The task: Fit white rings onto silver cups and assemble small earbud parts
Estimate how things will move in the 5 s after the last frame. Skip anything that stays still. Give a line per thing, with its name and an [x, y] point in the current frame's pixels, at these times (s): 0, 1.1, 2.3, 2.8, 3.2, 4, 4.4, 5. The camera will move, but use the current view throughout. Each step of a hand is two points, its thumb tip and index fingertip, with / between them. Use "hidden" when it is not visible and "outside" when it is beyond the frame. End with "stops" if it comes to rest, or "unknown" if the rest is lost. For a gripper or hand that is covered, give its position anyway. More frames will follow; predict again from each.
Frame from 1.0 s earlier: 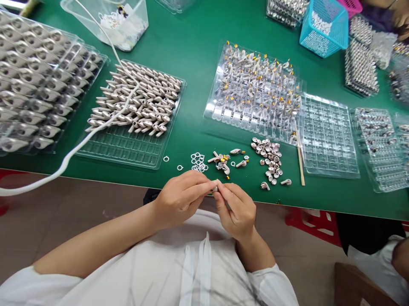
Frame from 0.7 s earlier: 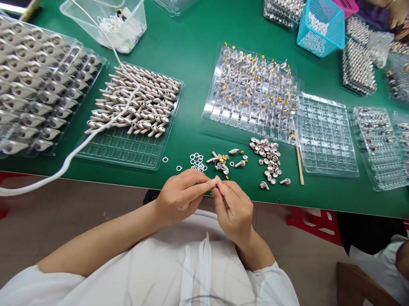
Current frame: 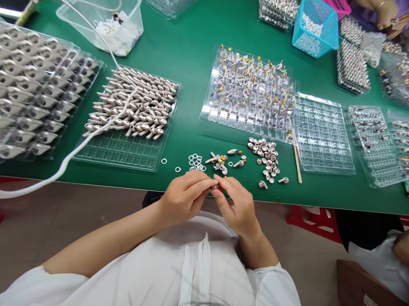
small silver earbud assembly: [215, 186] [217, 186] [218, 189] [219, 188] [218, 185] [220, 186] [221, 189] [218, 197]
left hand: [207, 188]/[218, 185] [211, 190]/[218, 187] [210, 192]/[219, 193] [212, 190]/[221, 193] [209, 187]/[219, 188] [214, 188]/[220, 190] [211, 191]/[224, 191] [218, 197]/[213, 193]
right hand: [216, 193]/[213, 177] [218, 192]/[212, 181] [220, 194]/[213, 189] [220, 193]/[214, 187] [219, 190]/[213, 184] [220, 192]/[214, 182] [223, 195]/[215, 185] [221, 203]/[214, 193]

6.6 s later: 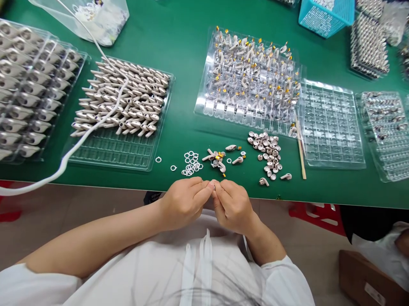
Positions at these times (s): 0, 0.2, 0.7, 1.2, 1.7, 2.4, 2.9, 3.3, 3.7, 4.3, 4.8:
right hand: [216, 195]/[209, 187] [217, 193]/[210, 181] [221, 191]/[217, 174] [223, 193]/[216, 175] [225, 192]/[219, 178] [223, 194]/[217, 177] [225, 193]/[218, 179] [226, 191]/[218, 179] [224, 193]/[218, 179] [221, 193]/[217, 178] [222, 191]/[216, 176]

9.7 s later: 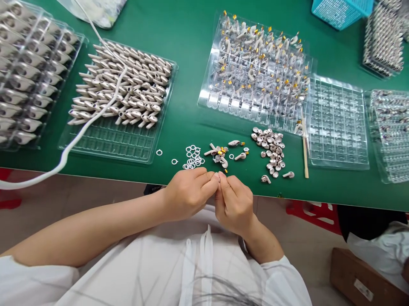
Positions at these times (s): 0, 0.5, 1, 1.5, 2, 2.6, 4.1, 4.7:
left hand: [213, 184]/[219, 187] [214, 180]/[219, 179] [215, 177]/[220, 178] [220, 182]/[219, 177] [219, 180]/[218, 177] [214, 178]/[215, 178] [218, 180]/[220, 178] [216, 180]/[222, 179]
right hand: [220, 188]/[217, 172] [223, 186]/[217, 171] [225, 182]/[221, 170] [224, 183]/[221, 173] [223, 182]/[220, 172] [221, 184]/[219, 172] [226, 181]/[223, 175] [227, 181]/[222, 175]

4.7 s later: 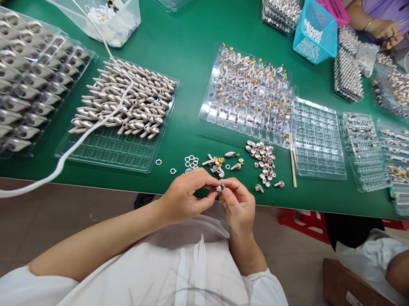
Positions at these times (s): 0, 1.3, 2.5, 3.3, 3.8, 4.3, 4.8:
left hand: [215, 189]/[221, 188] [216, 192]/[222, 192] [206, 196]/[219, 195] [205, 194]/[218, 195] stops
right hand: [224, 190]/[220, 184] [223, 192]/[219, 186] [220, 198]/[219, 189] [218, 199]/[220, 190] stops

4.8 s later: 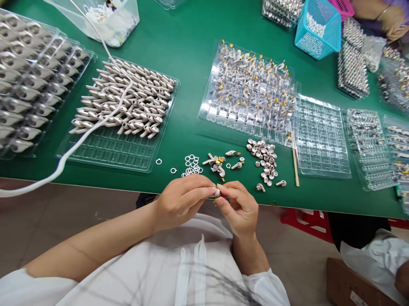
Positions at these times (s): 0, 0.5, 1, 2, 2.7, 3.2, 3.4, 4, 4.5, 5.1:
left hand: [207, 194]/[216, 194] [206, 196]/[214, 198] [206, 192]/[222, 188] [211, 192]/[218, 190] [207, 195]/[219, 190] stops
right hand: [218, 200]/[218, 190] [217, 200]/[216, 194] [218, 195]/[215, 187] [220, 196]/[215, 182] [219, 196]/[214, 184] [218, 199]/[213, 187] stops

